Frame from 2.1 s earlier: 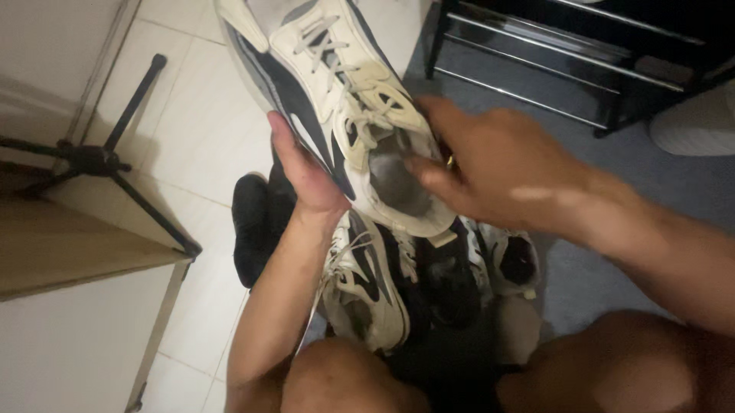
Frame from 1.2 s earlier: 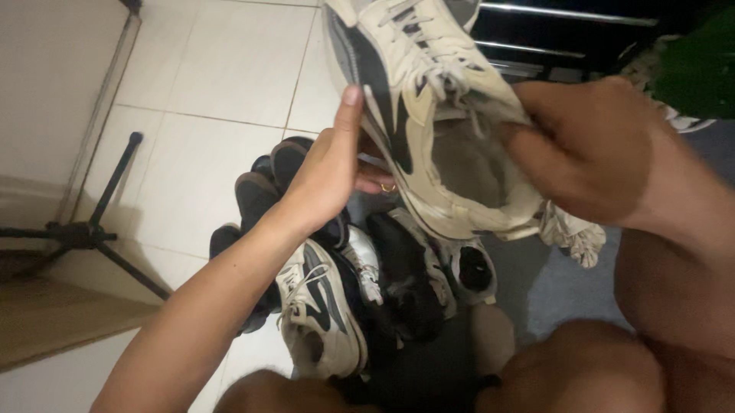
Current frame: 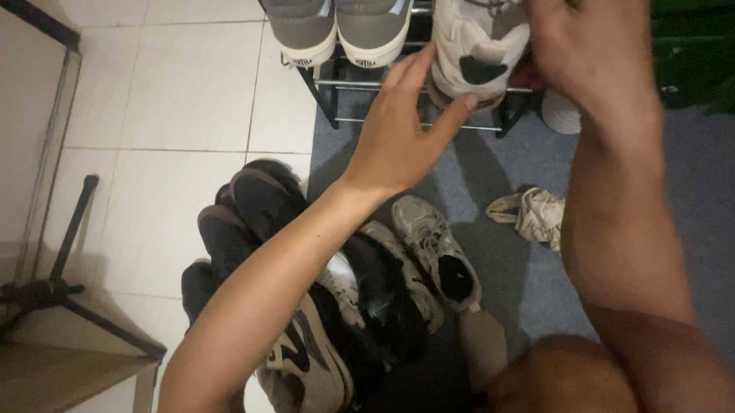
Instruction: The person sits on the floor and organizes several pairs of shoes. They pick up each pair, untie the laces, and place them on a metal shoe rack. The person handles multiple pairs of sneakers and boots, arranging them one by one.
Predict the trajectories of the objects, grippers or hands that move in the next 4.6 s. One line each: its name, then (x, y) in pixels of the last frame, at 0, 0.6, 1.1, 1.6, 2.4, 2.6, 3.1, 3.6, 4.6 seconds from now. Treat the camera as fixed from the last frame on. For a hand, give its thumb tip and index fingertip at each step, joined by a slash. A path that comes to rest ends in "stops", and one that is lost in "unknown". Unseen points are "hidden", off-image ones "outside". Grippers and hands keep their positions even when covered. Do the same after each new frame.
cream and black chunky sneaker: (480, 48) (471, 21) (471, 17) (483, 19) (479, 24) (475, 26) (469, 34) (461, 48) (467, 30)
left hand: (472, 104)/(433, 39) (469, 78)/(431, 20) (470, 85)/(435, 17) (477, 95)/(447, 19) (480, 98)/(447, 20) (480, 99)/(447, 21) (426, 138)/(405, 75) (336, 194)/(328, 149) (364, 159)/(357, 117)
right hand: outside outside outside (472, 53)/outside (473, 45)/outside (473, 43)/outside (484, 55)/(512, 16) (456, 97)/(490, 93) (459, 30)/outside

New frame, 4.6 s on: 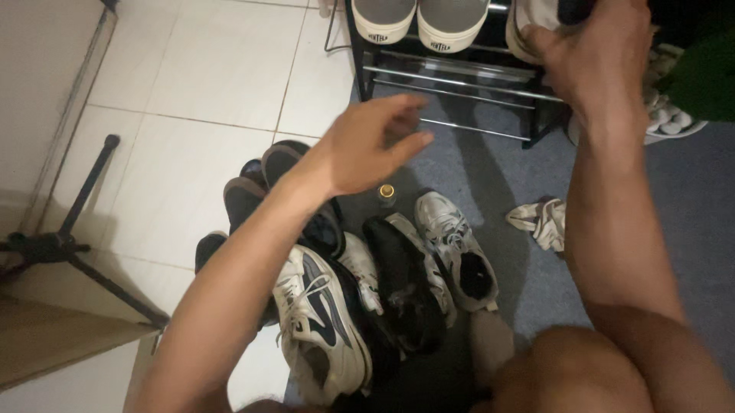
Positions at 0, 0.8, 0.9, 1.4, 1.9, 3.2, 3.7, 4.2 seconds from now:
cream and black chunky sneaker: (542, 25) (558, 39) (564, 46) (579, 52) (592, 48) outside outside outside
left hand: (426, 140)/(420, 98) (487, 98)/(462, 56) (490, 93)/(458, 53) (537, 137)/(505, 57) (498, 134)/(484, 45) outside outside outside
right hand: (534, 24)/outside (534, 84)/(601, 40) (534, 96)/(608, 50) (549, 140)/(650, 77) (560, 135)/(666, 50) outside unknown

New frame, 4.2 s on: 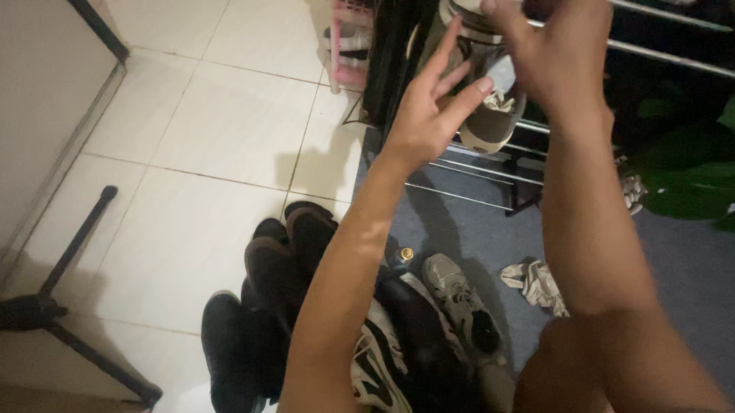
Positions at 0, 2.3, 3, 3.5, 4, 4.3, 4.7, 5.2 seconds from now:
cream and black chunky sneaker: (377, 367) (377, 367) outside (320, 404) outside (290, 353) (301, 279) (270, 242)
right hand: (499, 11)/outside (401, 234)/(410, 230) outside/(348, 399) outside outside/(358, 411) (332, 371)/(351, 354) (352, 289)/(372, 284) (342, 253)/(355, 246)

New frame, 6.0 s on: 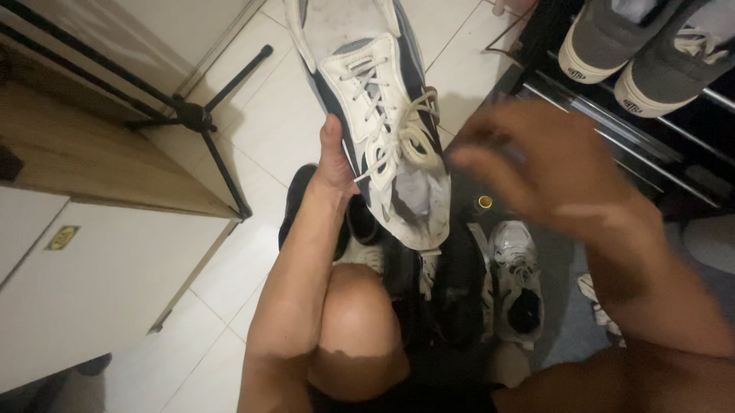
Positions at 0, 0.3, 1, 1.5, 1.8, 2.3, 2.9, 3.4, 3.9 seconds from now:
cream and black chunky sneaker: (373, 115) (381, 118) (373, 108) (372, 103) (366, 97) (365, 97) (377, 101) (390, 107) (370, 100)
left hand: (326, 119)/(397, 91) (341, 128)/(409, 101) (340, 126)/(398, 94) (341, 125)/(390, 102) (334, 121)/(380, 95) (331, 119)/(376, 91) (343, 126)/(385, 96) (358, 135)/(390, 94) (336, 122)/(383, 94)
right hand: (452, 165)/(460, 138) (444, 142)/(435, 92) (447, 140)/(445, 123) (446, 147)/(443, 128) (437, 155)/(440, 137) (427, 162)/(435, 149) (437, 155)/(453, 125) (439, 153)/(454, 119) (448, 167)/(463, 123)

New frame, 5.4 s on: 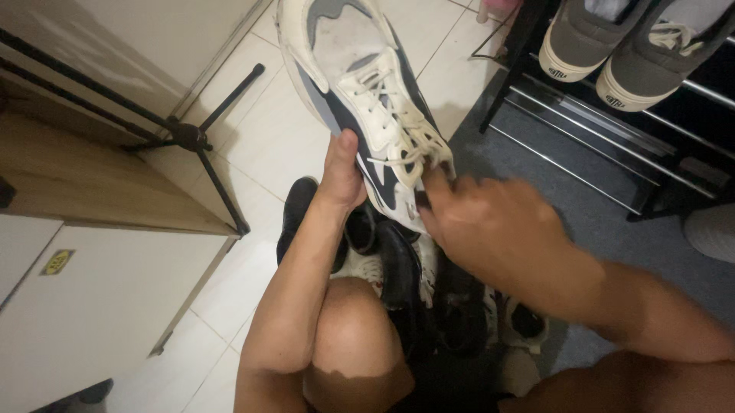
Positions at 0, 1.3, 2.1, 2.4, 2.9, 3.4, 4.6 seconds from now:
left hand: (345, 137)/(379, 106) (337, 136)/(372, 104) (328, 130)/(375, 105) (330, 133)/(378, 108) (324, 121)/(379, 104) (324, 111)/(381, 101) (326, 108)/(384, 100)
right hand: (421, 216)/(440, 188) (424, 221)/(428, 171) (430, 228)/(415, 173) (433, 211)/(425, 163) (428, 194)/(435, 190) (426, 182)/(426, 174) (407, 159)/(418, 97)

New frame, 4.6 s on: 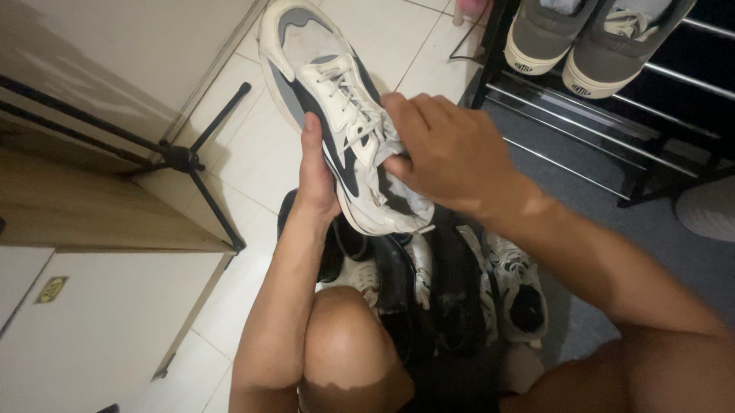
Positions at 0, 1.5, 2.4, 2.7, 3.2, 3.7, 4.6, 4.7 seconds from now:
cream and black chunky sneaker: (342, 117) (325, 114) (555, 74) (699, 93) outside outside outside outside
left hand: (304, 117)/(362, 106) (281, 123)/(342, 95) outside/(484, 38) outside/(520, 56) (713, 196)/(678, 114) outside outside outside
right hand: (383, 160)/(386, 100) (384, 157)/(414, 147) (667, 54)/(664, 77) outside outside outside unknown

